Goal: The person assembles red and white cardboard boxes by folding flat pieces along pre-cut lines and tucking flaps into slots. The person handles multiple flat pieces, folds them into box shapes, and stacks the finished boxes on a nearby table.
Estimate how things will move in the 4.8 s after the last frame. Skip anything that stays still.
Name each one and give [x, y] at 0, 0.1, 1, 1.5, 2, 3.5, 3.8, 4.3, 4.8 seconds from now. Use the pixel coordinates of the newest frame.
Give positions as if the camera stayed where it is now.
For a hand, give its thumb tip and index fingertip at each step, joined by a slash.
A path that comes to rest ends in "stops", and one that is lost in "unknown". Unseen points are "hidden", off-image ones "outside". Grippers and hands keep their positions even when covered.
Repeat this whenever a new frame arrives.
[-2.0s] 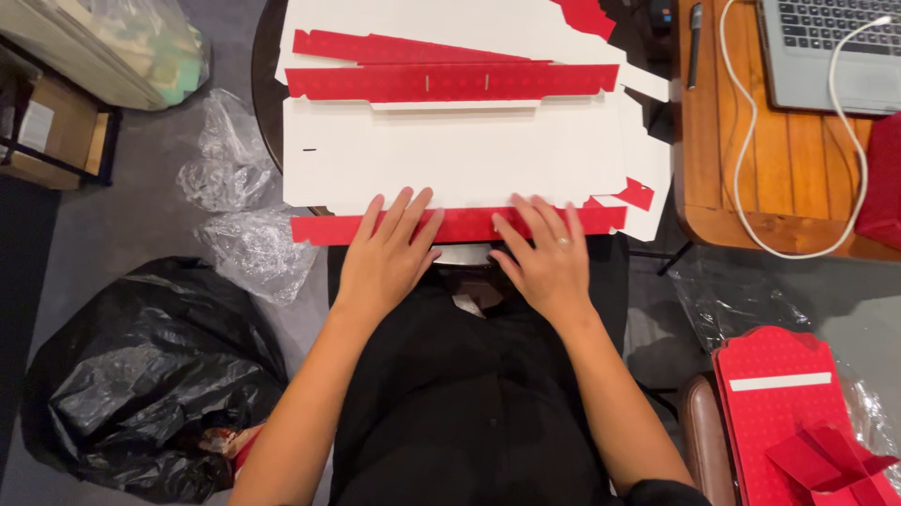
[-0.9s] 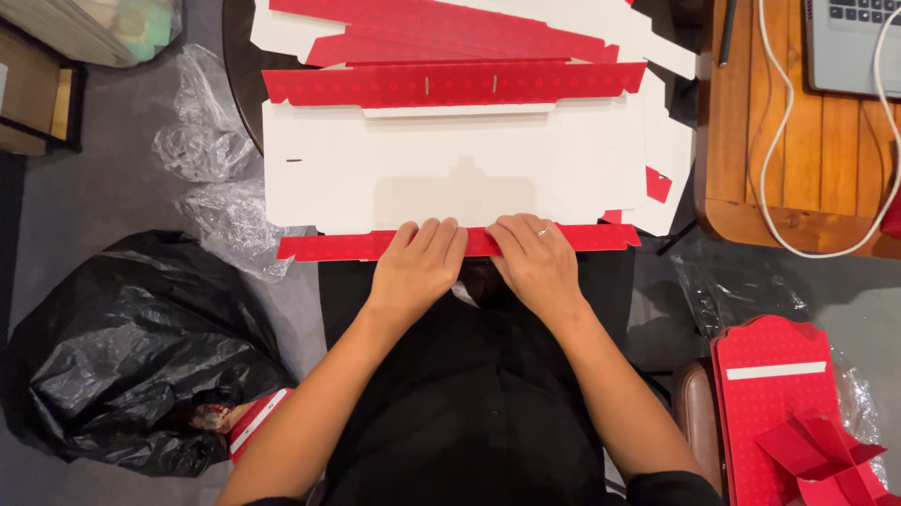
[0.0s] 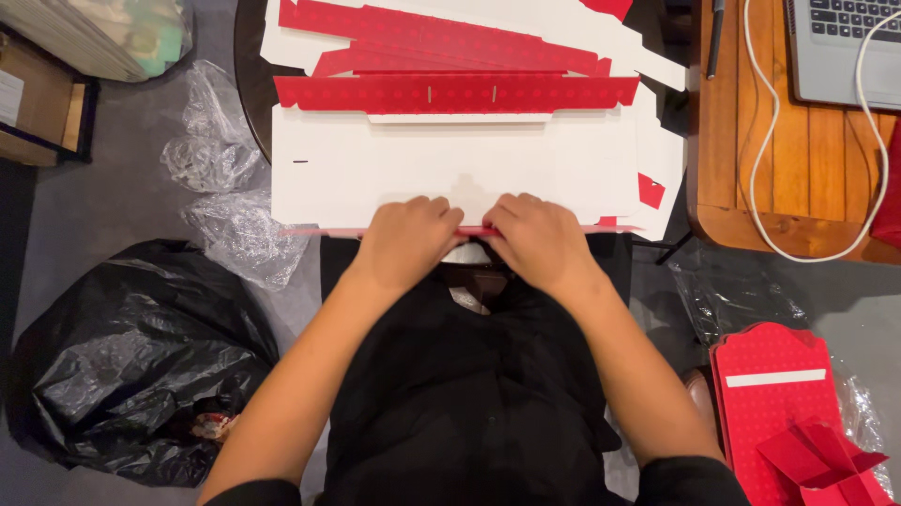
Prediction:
red and white cardboard box blank: [456, 166] [456, 166] [461, 158] [456, 146] [466, 182] stops
left hand: [462, 242]/[447, 228] [454, 258]/[448, 233] [446, 242]/[453, 226] [445, 230]/[456, 205] [451, 259]/[460, 237] [462, 246]/[448, 240] [459, 249]/[440, 242] [468, 245]/[439, 239] [473, 244]/[452, 238]
right hand: [490, 238]/[494, 223] [489, 256]/[492, 231] [496, 237]/[502, 221] [498, 216]/[496, 196] [510, 256]/[509, 238] [519, 248]/[526, 238] [485, 254]/[491, 242] [468, 249]/[480, 239] [472, 248]/[478, 240]

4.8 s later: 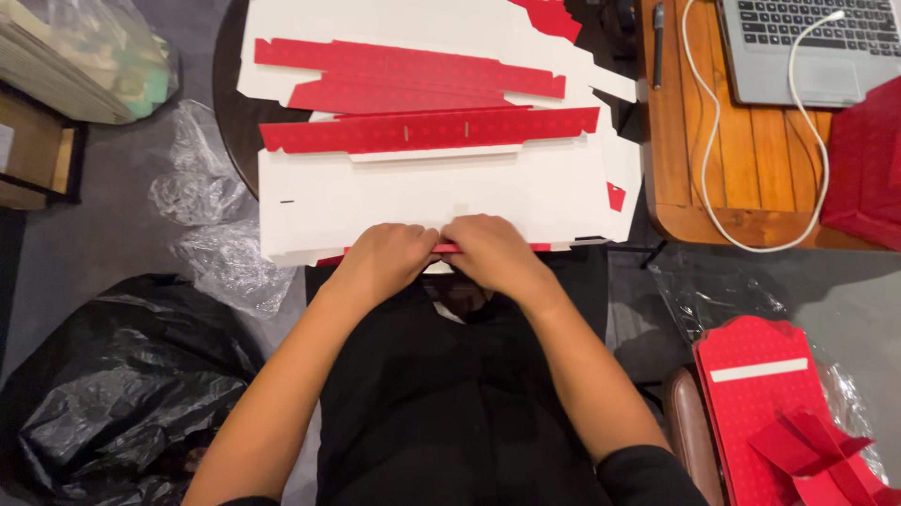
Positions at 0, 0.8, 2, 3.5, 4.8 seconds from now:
red and white cardboard box blank: [434, 193] [426, 197] [538, 186] [448, 176] [455, 187]
left hand: [442, 251]/[423, 247] [403, 261]/[376, 254] [413, 248]/[369, 182] [395, 80]/[407, 63] [441, 72]/[432, 75]
right hand: [442, 255]/[448, 247] [471, 263]/[498, 253] [565, 259]/[608, 231] [499, 89]/[497, 55] [475, 87]/[467, 79]

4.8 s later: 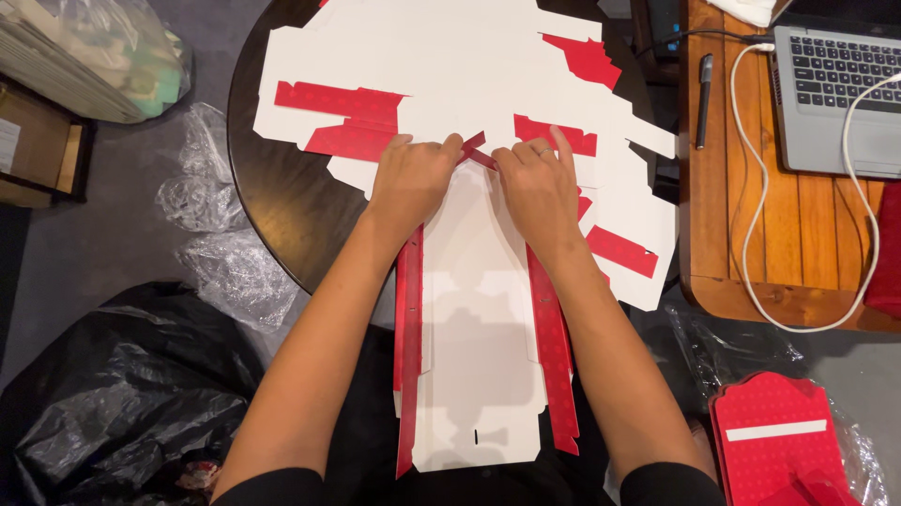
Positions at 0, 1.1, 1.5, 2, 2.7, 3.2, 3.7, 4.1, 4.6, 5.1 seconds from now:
red and white cardboard box blank: [474, 267] [471, 270] [471, 272] [470, 273] [469, 275] [472, 295] [509, 323] [508, 329] [518, 327] [521, 318]
left hand: [467, 146]/[457, 147] [430, 162]/[455, 126] [438, 164]/[472, 130] [424, 171]/[467, 144] [407, 210]/[384, 155] [408, 241]/[394, 170] [424, 306]/[414, 234] [421, 324]/[412, 265] [443, 323]/[402, 268] [452, 322]/[423, 258]
right hand: [503, 160]/[494, 152] [502, 164]/[490, 126] [502, 165]/[485, 133] [492, 167]/[488, 159] [490, 165]/[490, 159] [529, 190]/[527, 153] [611, 265]/[592, 239] [606, 286]/[665, 238] [616, 317]/[673, 270] [637, 306]/[686, 265]

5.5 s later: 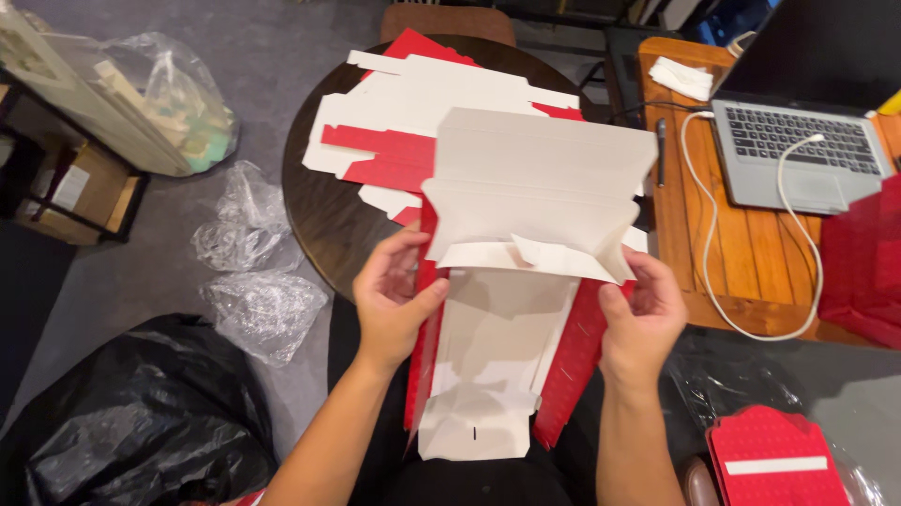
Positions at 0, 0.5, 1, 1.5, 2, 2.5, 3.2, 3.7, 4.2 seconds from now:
red and white cardboard box blank: [510, 292] [501, 296] [508, 303] [517, 307] [521, 311] [512, 313] [508, 332] [544, 343] [600, 356]
left hand: [447, 283]/[425, 235] [427, 285]/[413, 233] [443, 280]/[433, 242] [471, 289]/[457, 255] [473, 306]/[473, 256] [466, 294]/[460, 261] [476, 306]/[458, 258] [536, 345]/[511, 298] [580, 391]/[556, 339]
right hand: [602, 282]/[628, 254] [594, 286]/[608, 259] [600, 282]/[609, 264] [626, 287]/[637, 275] [634, 298]/[642, 276] [621, 291]/[625, 280] [607, 276]/[617, 259] [567, 425]/[558, 329] [574, 388]/[538, 362]

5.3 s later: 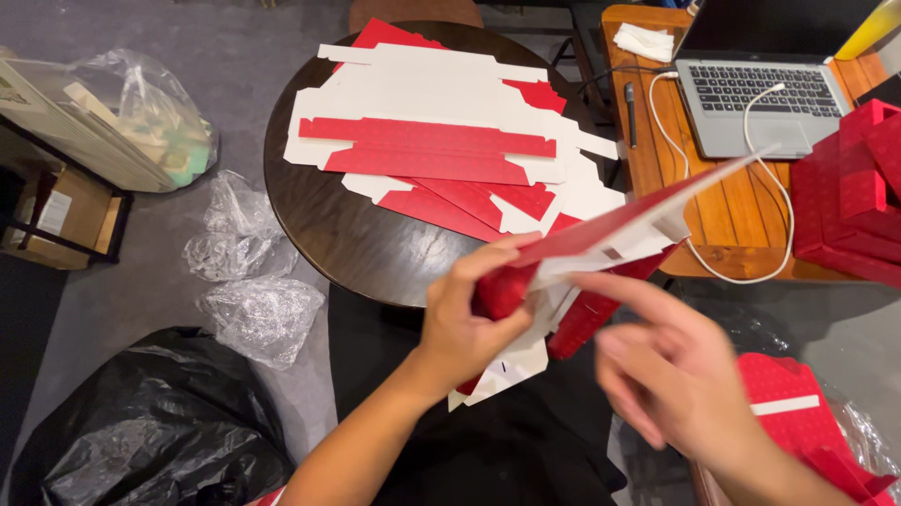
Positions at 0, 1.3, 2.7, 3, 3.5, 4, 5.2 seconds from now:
red and white cardboard box blank: [552, 295] [531, 276] [541, 267] [535, 268] [522, 277] [513, 308] [504, 272]
left hand: [535, 298]/[507, 251] [464, 245]/[439, 214] [465, 250]/[449, 192] [455, 248]/[454, 202] [441, 232]/[438, 217] [424, 253]/[401, 241] [415, 230]/[399, 176]
right hand: [609, 338]/[576, 288] [621, 242]/[657, 213] [616, 230]/[645, 197] [608, 235]/[639, 198] [591, 246]/[629, 202] [570, 313]/[629, 268] [582, 257]/[606, 223]

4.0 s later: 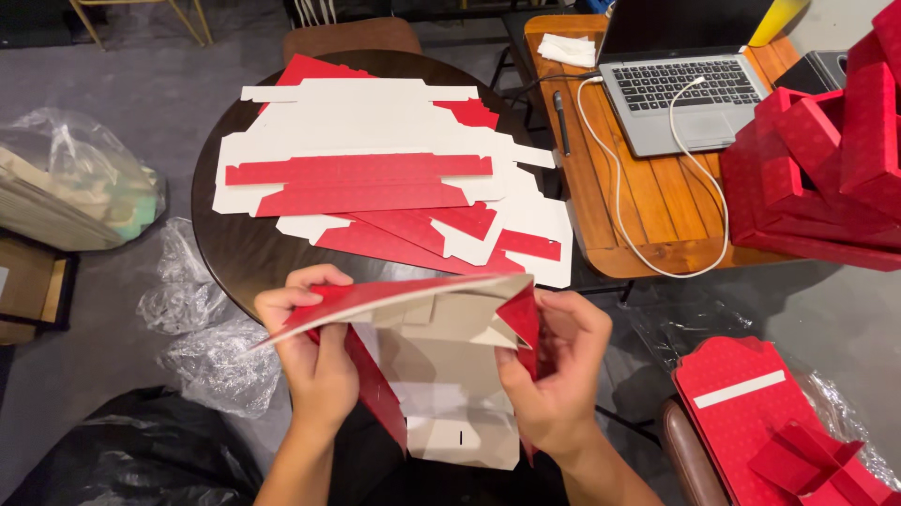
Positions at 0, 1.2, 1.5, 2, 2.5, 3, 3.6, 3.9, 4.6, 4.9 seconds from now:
red and white cardboard box blank: [439, 351] [427, 314] [426, 325] [416, 305] [418, 299] [419, 303] [422, 302] [421, 299] [412, 299] [410, 298]
left hand: [345, 303]/[313, 297] [336, 279]/[308, 227] [339, 283]/[306, 227] [339, 257]/[322, 216] [427, 276]/[420, 222] [453, 268]/[465, 242] [450, 254]/[472, 245] [449, 256]/[464, 252] [446, 245]/[458, 262] [441, 242]/[445, 263]
right hand: [499, 348]/[550, 295] [500, 291]/[519, 254] [489, 288]/[504, 274] [447, 247]/[453, 223] [451, 243]/[458, 219] [447, 256]/[460, 223] [445, 263]/[453, 225] stops

